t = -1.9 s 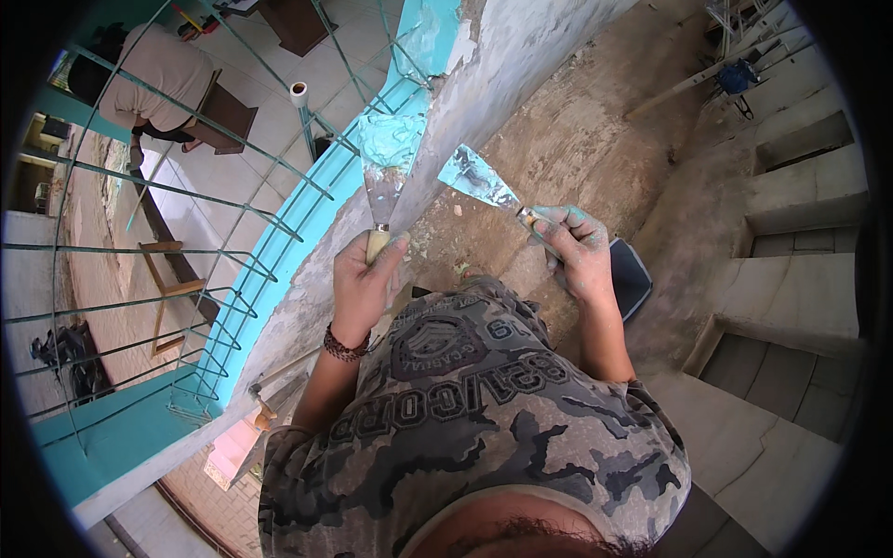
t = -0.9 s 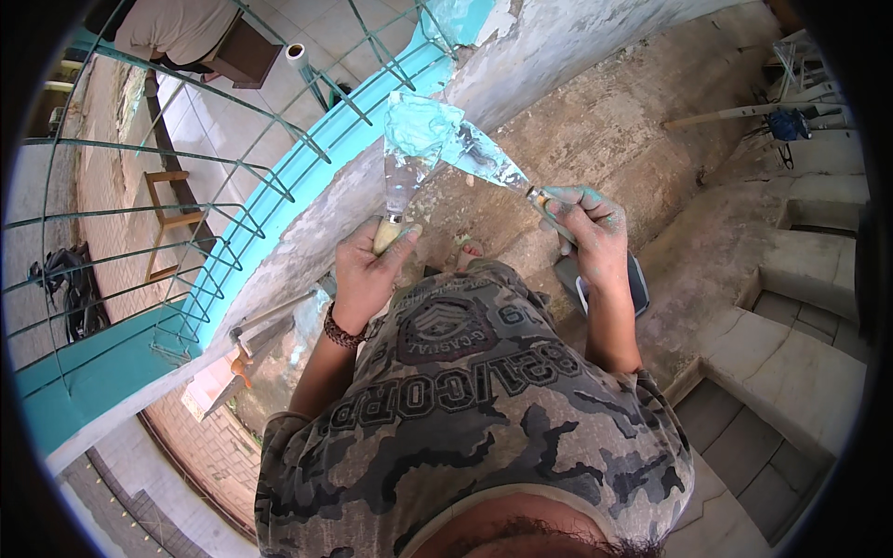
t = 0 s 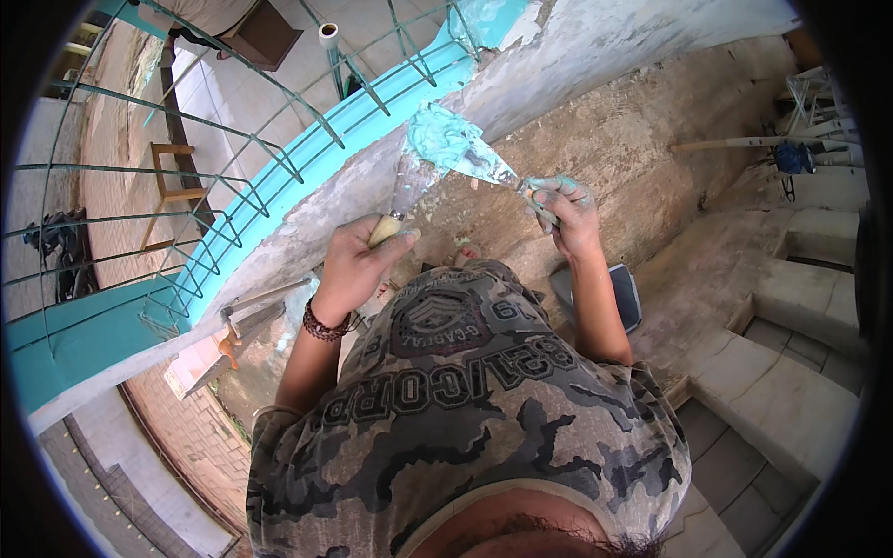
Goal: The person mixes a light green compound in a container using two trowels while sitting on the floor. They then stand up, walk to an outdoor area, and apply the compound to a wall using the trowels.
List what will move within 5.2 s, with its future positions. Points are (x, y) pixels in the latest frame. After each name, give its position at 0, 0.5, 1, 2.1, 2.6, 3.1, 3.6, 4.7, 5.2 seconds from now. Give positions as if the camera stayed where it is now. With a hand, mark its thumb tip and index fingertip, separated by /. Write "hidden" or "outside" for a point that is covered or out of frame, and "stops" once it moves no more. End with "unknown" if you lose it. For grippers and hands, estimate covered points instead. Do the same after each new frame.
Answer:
wide putty knife with pale yellow handle: (410, 187) (418, 197) (435, 197) (416, 208) (410, 225) (417, 224) (422, 226) (428, 226) (432, 224)
narrow putty knife with stained handle: (511, 180) (512, 194) (514, 196) (507, 116) (507, 95) (509, 87) (510, 84) (531, 90) (521, 98)
left hand: (410, 236)/(399, 246) (419, 243)/(412, 255) (436, 243)/(426, 257) (419, 237)/(411, 241) (411, 249)/(403, 254) (419, 247)/(411, 254) (425, 248)/(416, 254) (430, 250)/(420, 255) (434, 246)/(428, 250)
right hand: (537, 195)/(530, 185) (539, 211)/(535, 200) (542, 216)/(530, 206) (509, 143)/(516, 129) (508, 115)/(516, 106) (512, 106)/(517, 94) (517, 102)/(515, 87) (539, 109)/(539, 96) (534, 117)/(529, 103)

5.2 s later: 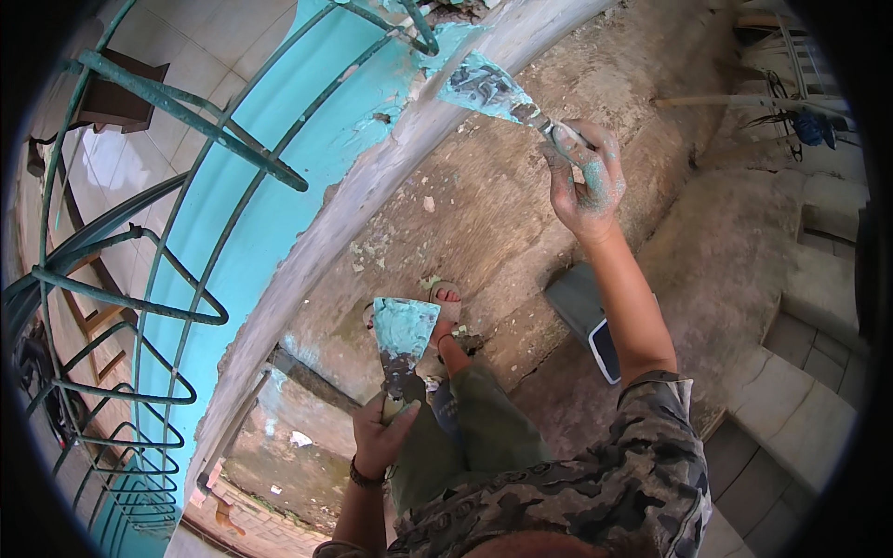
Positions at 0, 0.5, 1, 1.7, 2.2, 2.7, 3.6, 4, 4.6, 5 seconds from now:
wide putty knife with pale yellow handle: (398, 364) (397, 368) (395, 369) (399, 368) (397, 379) (403, 382) (413, 374) (420, 367) (420, 361) (420, 356)
narrow putty knife with stained handle: (523, 112) (493, 121) (513, 102) (519, 127) (454, 125) (446, 109) (513, 86) (519, 54) (527, 50) (515, 59)
right hand: (551, 147)/(551, 128) (554, 178)/(533, 146) (576, 162)/(551, 128) (571, 177)/(569, 158) (555, 217)/(496, 156) (546, 193)/(481, 126) (627, 155)/(582, 114) (636, 96)/(596, 63) (582, 72)/(574, 48) (553, 82)/(543, 56)

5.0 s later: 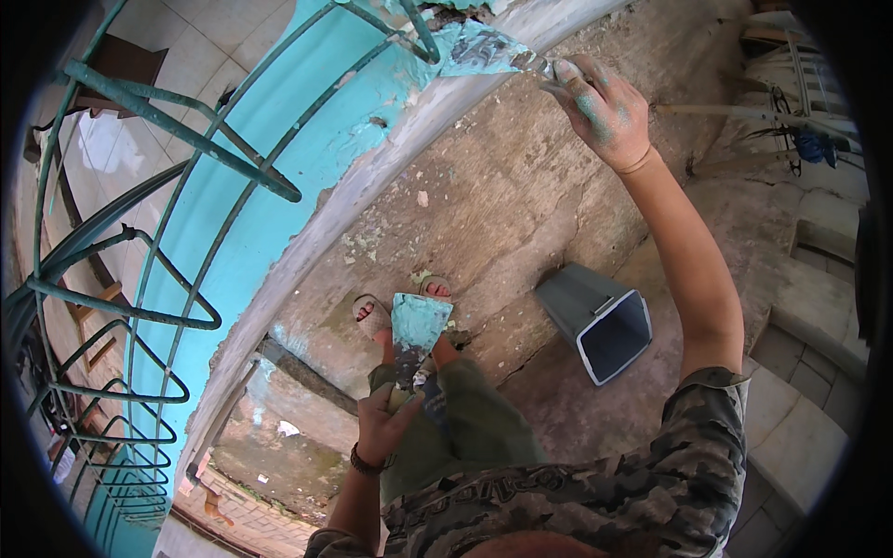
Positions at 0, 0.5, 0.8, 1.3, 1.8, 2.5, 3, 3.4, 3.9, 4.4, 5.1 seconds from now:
wide putty knife with pale yellow handle: (410, 356) (408, 356) (393, 366) (374, 385) (358, 389) (346, 388) (344, 385) (345, 386) (350, 387) stops
narrow putty knife with stained handle: (523, 61) (555, 162) (552, 141) (471, 160) (474, 161) (467, 188) (486, 180) (485, 177) (424, 197) (409, 238) (462, 221)
left hand: (419, 398)/(410, 401) (415, 400)/(405, 401) (404, 408)/(391, 418) (382, 426)/(367, 434) (365, 429)/(351, 437) (355, 427)/(340, 436) (352, 425)/(338, 434) (353, 425)/(337, 435) (358, 426)/(342, 436) stops
right hand: (560, 87)/(553, 61) (579, 189)/(592, 165) (557, 199)/(562, 171) (476, 228)/(484, 200) (476, 234)/(498, 203) (455, 264)/(493, 228) (473, 256)/(510, 223) (474, 247)/(506, 222) (409, 268)/(445, 235) (399, 307)/(425, 276) (533, 271)/(495, 283)

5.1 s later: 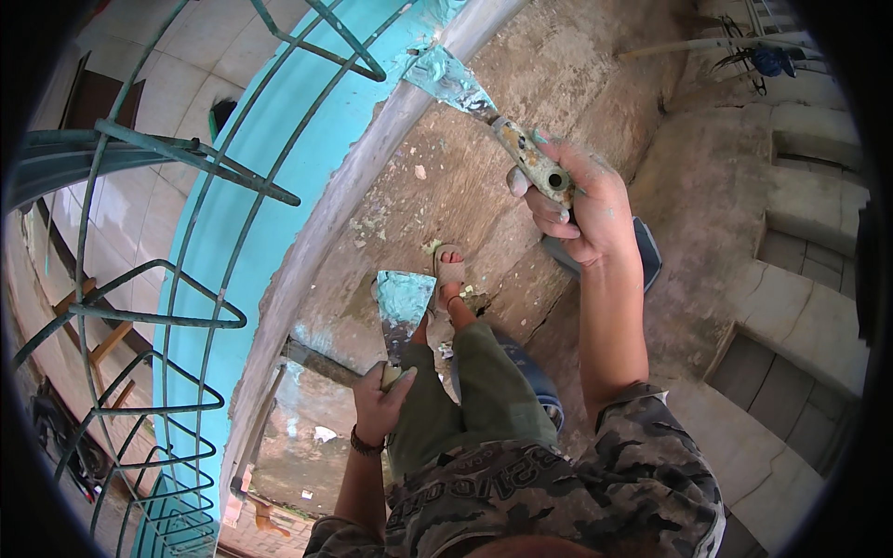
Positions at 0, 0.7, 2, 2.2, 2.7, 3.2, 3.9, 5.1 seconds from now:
wide putty knife with pale yellow handle: (398, 333) (412, 317) (381, 343) (382, 371) (391, 445) (410, 467) (409, 412) (411, 276)
narrow putty knife with stained handle: (488, 114) (501, 235) (620, 306) (627, 323) (661, 284) (646, 274) (577, 265) (502, 83)
left hand: (413, 372)/(398, 384) (410, 369)/(388, 366) (387, 421)/(361, 420) (374, 445)/(346, 444) (351, 509)/(316, 499) (373, 522)/(328, 520) (382, 479)/(344, 469) (419, 327)/(405, 336)
right hand: (552, 140)/(523, 161) (518, 237)/(511, 216) (668, 329)/(636, 324) (673, 344)/(641, 339) (718, 284)/(696, 273) (699, 261)/(685, 255) (618, 253)/(594, 256) (545, 103)/(534, 113)

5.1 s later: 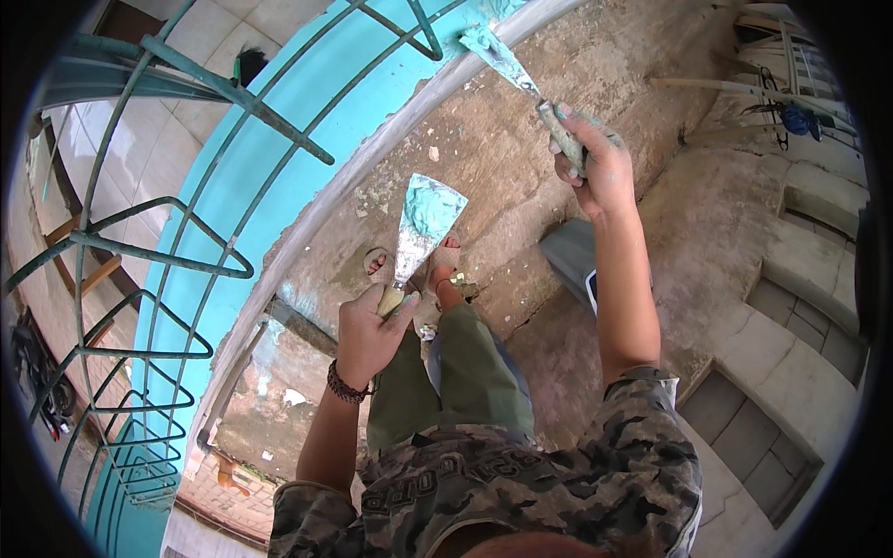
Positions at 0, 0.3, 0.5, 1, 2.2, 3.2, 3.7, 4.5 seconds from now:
wide putty knife with pale yellow handle: (413, 248) (399, 280) (392, 290) (391, 299) (404, 296) (419, 262) (414, 290) (383, 310)
narrow putty knife with stained handle: (529, 88) (516, 110) (511, 114) (534, 92) (537, 102) (555, 79) (467, 37) (543, 108)
left hand: (413, 297)/(398, 304) (398, 327)/(384, 333) (394, 333)/(376, 343) (393, 341)/(375, 353) (407, 336)/(395, 346) (424, 307)/(411, 312) (416, 335)/(399, 341) (388, 351)/(372, 359)
right hand: (564, 113)/(553, 120) (545, 135)/(531, 143) (540, 142)/(526, 150) (554, 137)/(571, 115) (555, 140)/(564, 122) (596, 122)/(612, 92) (533, 36)/(524, 31) (569, 139)/(578, 131)

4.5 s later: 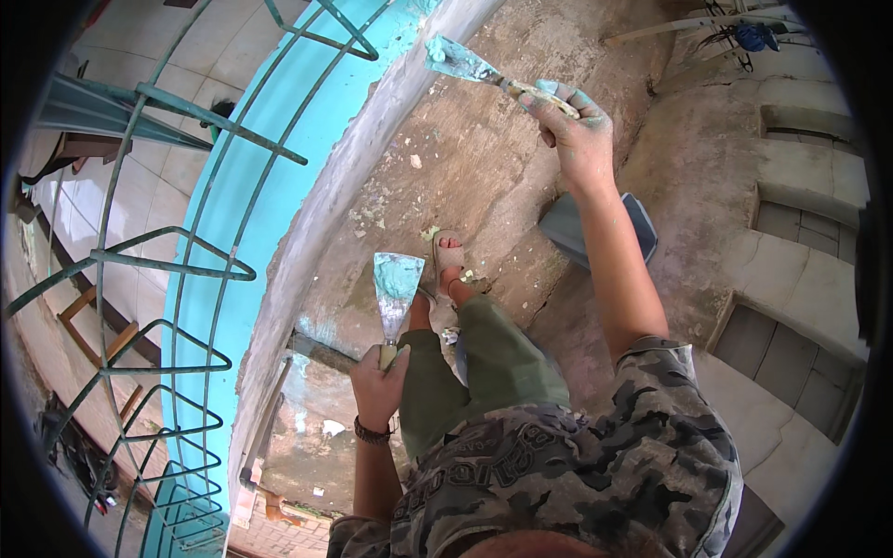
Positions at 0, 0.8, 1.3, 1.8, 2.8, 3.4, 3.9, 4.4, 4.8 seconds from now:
wide putty knife with pale yellow handle: (393, 312) (392, 333) (355, 357) (352, 346) (466, 96) (466, 88) (467, 83) (458, 115) (462, 131)
narrow putty knife with stained handle: (497, 80) (418, 76) (398, 100) (471, 47) (441, 9) (462, 25) (473, 11) stops
left hand: (406, 351)/(393, 363) (402, 374)/(390, 383) (372, 399)/(366, 405) (373, 391)/(362, 403) (514, 126)/(509, 144) (519, 113)/(517, 137) (518, 105)/(518, 131) (505, 150)/(497, 169) (506, 164)/(498, 183)
right hand: (527, 100)/(536, 93) (401, 106)/(428, 76) (383, 153)/(405, 115) (512, 92)/(498, 62) (506, 14)/(458, 6) (548, 38)/(473, 17) (531, 25)/outside (548, 3)/outside outside

